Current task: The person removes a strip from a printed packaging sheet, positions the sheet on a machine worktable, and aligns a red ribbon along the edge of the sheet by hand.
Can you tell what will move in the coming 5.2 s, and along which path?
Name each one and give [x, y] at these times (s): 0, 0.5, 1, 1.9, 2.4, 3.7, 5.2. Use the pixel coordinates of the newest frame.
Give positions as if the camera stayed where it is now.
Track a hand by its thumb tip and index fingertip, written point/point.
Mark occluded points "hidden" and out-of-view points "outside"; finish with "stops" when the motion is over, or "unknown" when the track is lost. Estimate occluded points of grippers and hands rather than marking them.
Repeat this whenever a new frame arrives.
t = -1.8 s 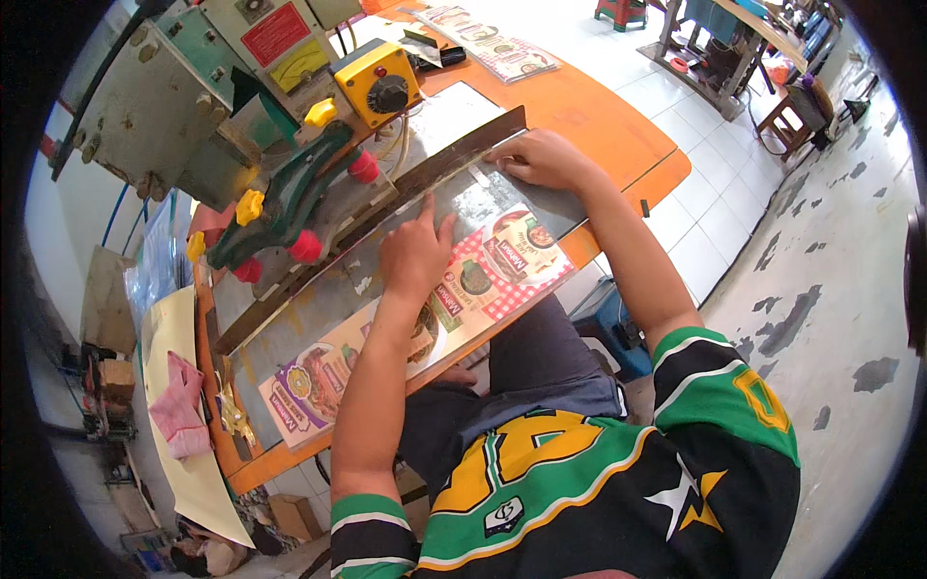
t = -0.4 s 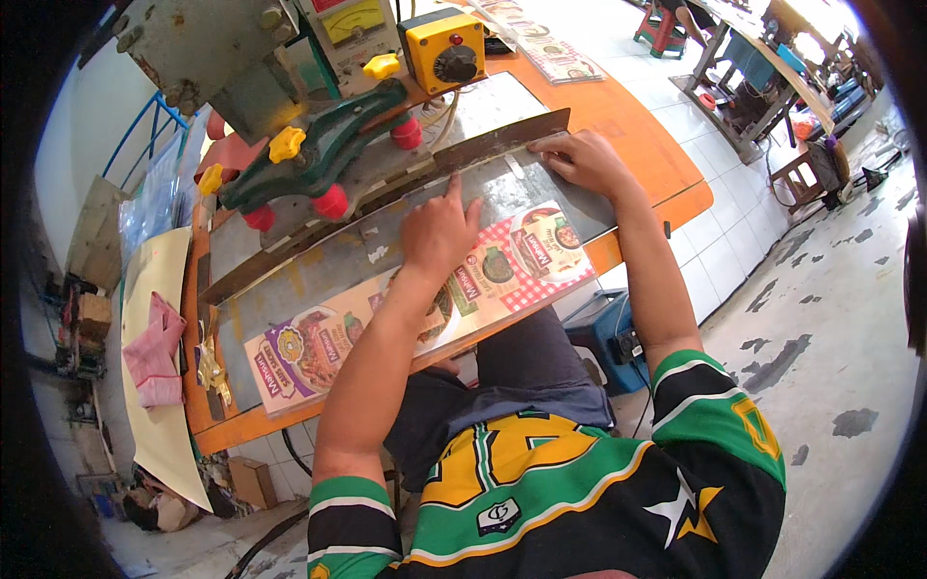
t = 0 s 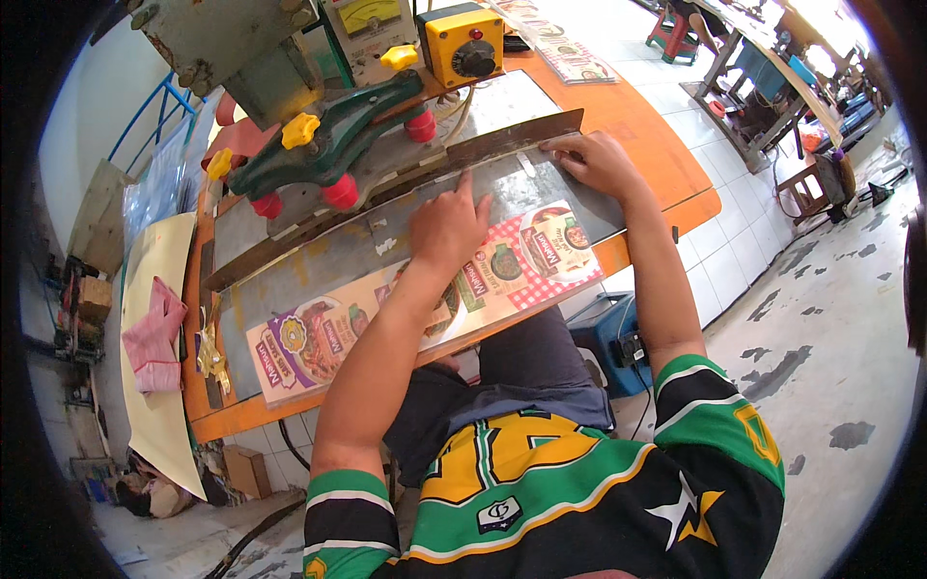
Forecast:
right hand: [560, 158]/[547, 151] [562, 160]/[550, 153] [576, 158]/[555, 142] [578, 154]/[562, 141] [581, 141]/[566, 129] [574, 156]/[558, 142] [566, 155]/[554, 146]

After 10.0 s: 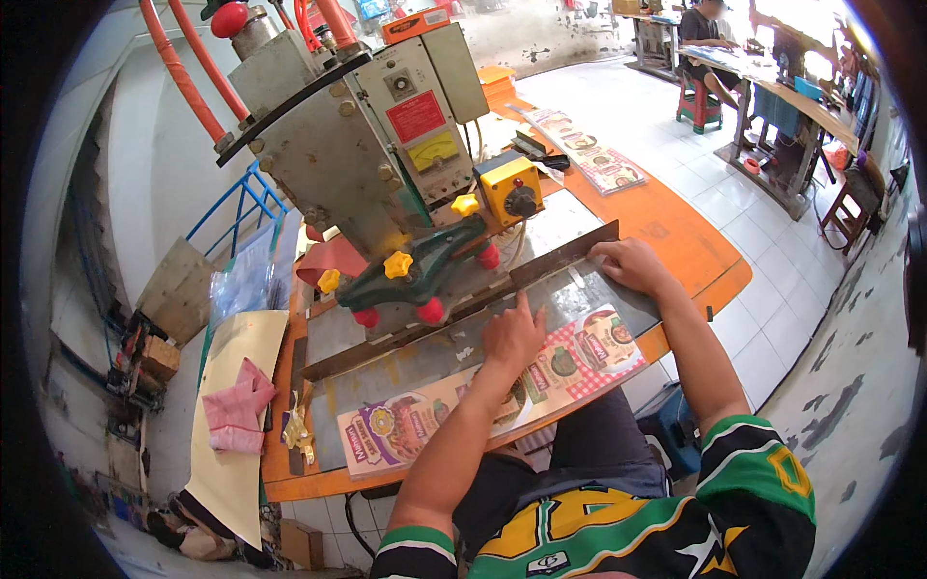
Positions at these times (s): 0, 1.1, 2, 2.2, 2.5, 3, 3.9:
left hand: [541, 311]/[520, 291] [539, 311]/[518, 294] [540, 311]/[521, 294] [544, 312]/[523, 295] [544, 315]/[525, 300] [492, 348]/[482, 326] [484, 354]/[464, 327]
right hand: [605, 267]/[594, 259] [601, 265]/[592, 260] [604, 258]/[597, 253] [608, 245]/[599, 237] [611, 243]/[605, 234] [601, 262]/[585, 256] [603, 262]/[587, 257]

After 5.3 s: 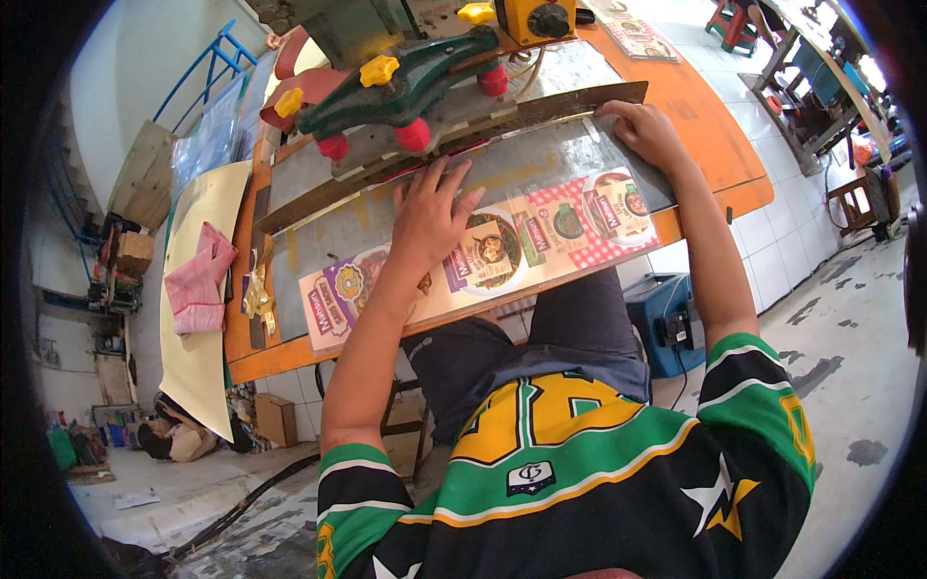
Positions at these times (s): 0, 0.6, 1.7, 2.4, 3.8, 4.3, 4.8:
red ribbon strip: hidden [456, 152] [456, 152] hidden [437, 155] stops

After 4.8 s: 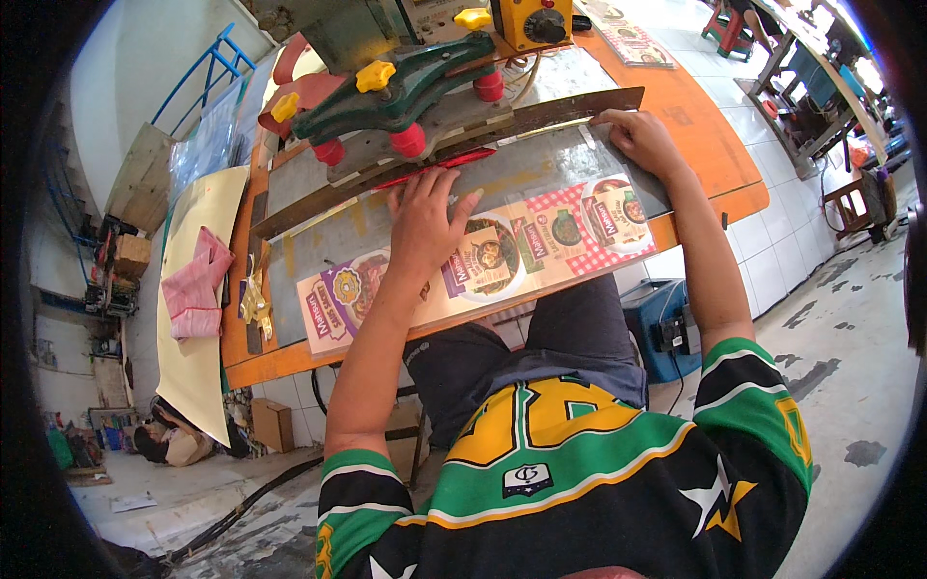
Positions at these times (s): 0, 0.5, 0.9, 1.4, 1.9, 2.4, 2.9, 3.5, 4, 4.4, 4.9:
red ribbon strip: [435, 165] [435, 166] [435, 166] [434, 166] [433, 168] [458, 183] stops
left hand: [473, 197]/[454, 173] [471, 199]/[453, 176] [469, 194]/[452, 172] [470, 197]/[450, 172] [470, 199]/[447, 168] [479, 210]/[472, 180] [484, 215]/[479, 194] [482, 210]/[484, 189] [460, 201]/[466, 184] [444, 202]/[457, 185] [440, 196]/[442, 185]
right hand: [614, 133]/[598, 125] [613, 132]/[599, 124] [614, 131]/[598, 123] [616, 131]/[599, 124] [616, 131]/[599, 123] [616, 133]/[599, 126] [614, 131]/[598, 123] [595, 132]/[579, 124] [514, 186]/[509, 176] [522, 184]/[510, 176] [525, 180]/[511, 167]

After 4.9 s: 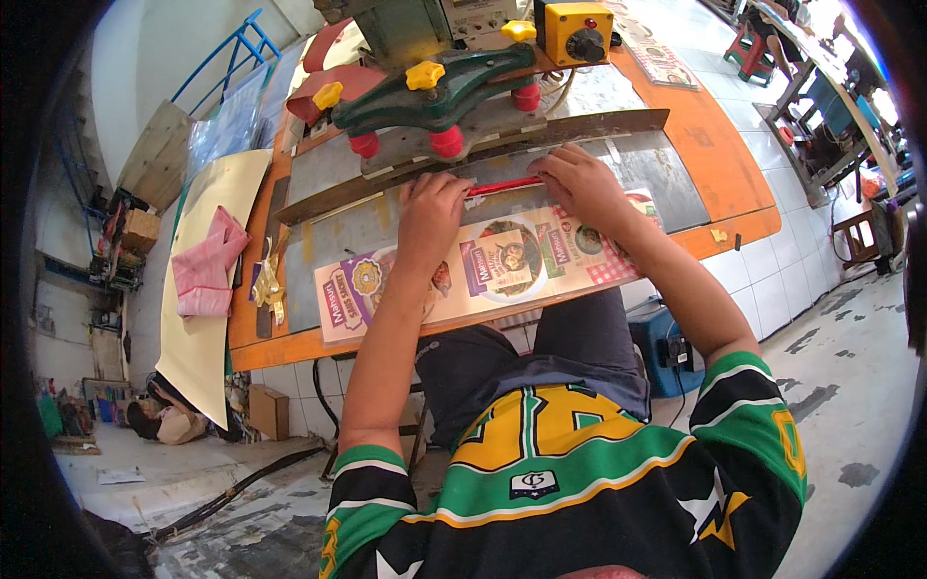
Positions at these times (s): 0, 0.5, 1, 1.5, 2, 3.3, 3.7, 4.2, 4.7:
red ribbon strip: [485, 190] [491, 202] [503, 192] [542, 235] [530, 276] [598, 228] [624, 206] [548, 293] [468, 294]
left hand: [466, 196]/[468, 185] [483, 204]/[480, 199] [484, 196]/[483, 191] [523, 255]/[528, 256] [538, 252]/[536, 259] [573, 346]/[570, 343] [571, 371]/[566, 371] [550, 308]/[540, 296] [455, 284]/[453, 283]
right hand: [550, 187]/[538, 173] [540, 191]/[537, 185] [550, 174]/[545, 155] [561, 169]/[570, 185] [530, 205]/[545, 224] [604, 124]/[605, 154] [657, 103]/[648, 134] [522, 229]/[543, 244] [490, 305]/[502, 302]

